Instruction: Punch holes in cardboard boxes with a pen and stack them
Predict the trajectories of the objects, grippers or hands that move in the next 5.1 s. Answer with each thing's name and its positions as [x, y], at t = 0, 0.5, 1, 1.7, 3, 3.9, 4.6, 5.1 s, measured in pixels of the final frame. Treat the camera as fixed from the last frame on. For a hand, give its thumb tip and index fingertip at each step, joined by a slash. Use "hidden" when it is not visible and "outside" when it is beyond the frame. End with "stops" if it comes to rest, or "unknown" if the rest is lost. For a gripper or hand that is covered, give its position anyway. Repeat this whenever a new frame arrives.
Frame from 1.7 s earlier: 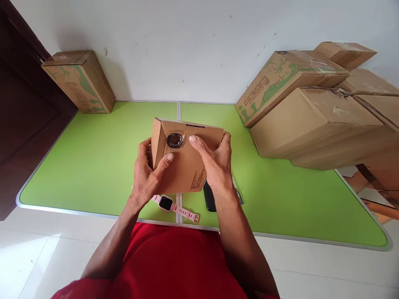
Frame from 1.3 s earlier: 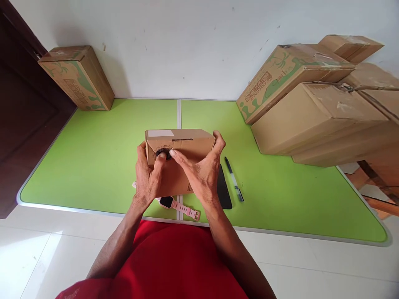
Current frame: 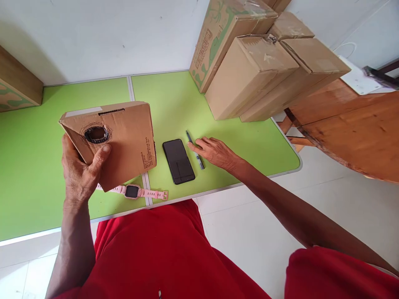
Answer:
small brown cardboard box with round hole and white label: [113, 144] [134, 152] [147, 160] [137, 169] [116, 146] [108, 149] [97, 151] [89, 146]
black and clear pen: [195, 149] hidden hidden hidden [183, 128] [149, 124] stops
black smartphone: [178, 161] [178, 161] [178, 161] [178, 161] [178, 161] [172, 160] [132, 197] [27, 199]
left hand: [113, 146]/[90, 132] [119, 154]/[106, 134] [127, 164]/[120, 141] [114, 166]/[107, 142] [102, 146]/[91, 137] [87, 150]/[81, 141] [76, 152]/[71, 143] unknown
right hand: [207, 146]/[190, 146] [193, 127]/[193, 125] [127, 160]/[114, 155] [149, 148]/[144, 151] [181, 124]/[170, 125] [171, 172]/[181, 165] [171, 175]/[144, 181] [125, 149]/[88, 185]

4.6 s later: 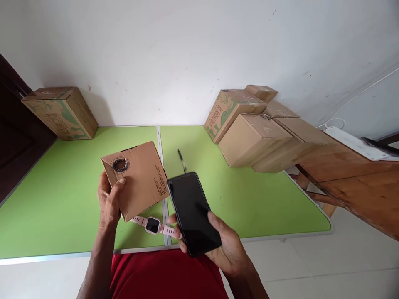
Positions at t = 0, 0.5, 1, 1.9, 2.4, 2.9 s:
small brown cardboard box with round hole and white label: [136, 179] [133, 174] [129, 169] [129, 176] stops
black smartphone: [194, 213] [155, 202] [159, 193] [162, 198] [163, 199] [161, 202]
right hand: [204, 209]/[177, 212] [173, 181]/[139, 205] [175, 181]/[157, 190] [175, 184]/[148, 192] [177, 187]/[148, 194] [177, 188]/[152, 196]

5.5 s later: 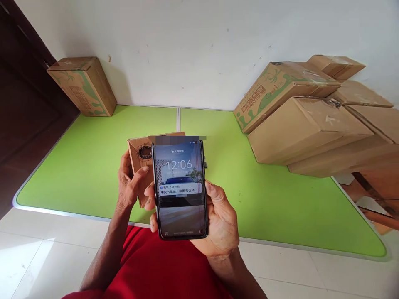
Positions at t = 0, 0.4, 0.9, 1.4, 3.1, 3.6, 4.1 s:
small brown cardboard box with round hole and white label: [142, 159] [139, 161] [149, 156] [146, 140] [91, 108] hidden hidden
plain taped cardboard box with torn corner: [300, 130] [300, 130] [300, 130] [300, 130] [300, 130] [300, 130] [272, 131]
black smartphone: [180, 189] [198, 184] [197, 189] [192, 187] stops
left hand: [147, 165]/[139, 152] [127, 162]/[117, 152] [140, 156]/[123, 140] [154, 158]/[130, 142] [80, 109]/[75, 111] [187, 139]/[182, 120] [303, 92]/[286, 102]
right hand: [203, 173]/[164, 176] [201, 171]/[187, 178] [196, 178]/[199, 184] [132, 171]/[150, 143] [105, 122]/[108, 120] [206, 132]/[202, 134] [284, 147]/[325, 149]

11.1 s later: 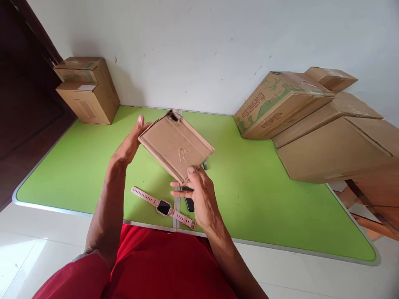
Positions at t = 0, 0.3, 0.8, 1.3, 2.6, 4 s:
plain taped cardboard box with torn corner: [176, 146] [184, 149] [188, 164] [177, 175] [177, 169] [180, 173]
black and clear pen: [205, 166] [205, 166] [205, 166] [205, 166] [200, 153] [272, 183]
right hand: [188, 164]/[183, 174] [187, 173]/[179, 179] [201, 131]/[196, 137] [195, 157]/[188, 149] [207, 151]/[201, 153] [215, 162]/[209, 163]

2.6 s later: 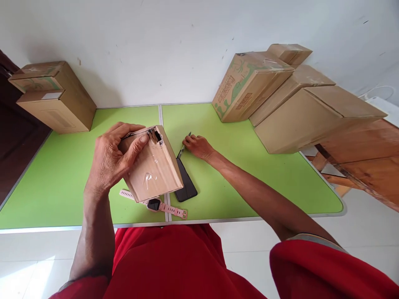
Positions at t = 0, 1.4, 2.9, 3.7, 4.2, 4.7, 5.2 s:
plain taped cardboard box with torn corner: [152, 166] [155, 170] [145, 156] [148, 161] [146, 160] [143, 158] [140, 156]
black and clear pen: [184, 146] [234, 164] [204, 165] [204, 165] [204, 165] [204, 165] hidden
black smartphone: [185, 183] [185, 183] [179, 178] [212, 192] [154, 205] [160, 202] [174, 197]
left hand: [149, 136]/[148, 134] [143, 142]/[150, 139] [130, 130]/[136, 129] [136, 134]/[141, 132] unknown
right hand: [190, 143]/[185, 145] [180, 153]/[175, 155] [174, 191]/[186, 179] [254, 180]/[188, 185] [191, 197]/[161, 218] [188, 185]/[140, 194] [200, 181]/[159, 188]

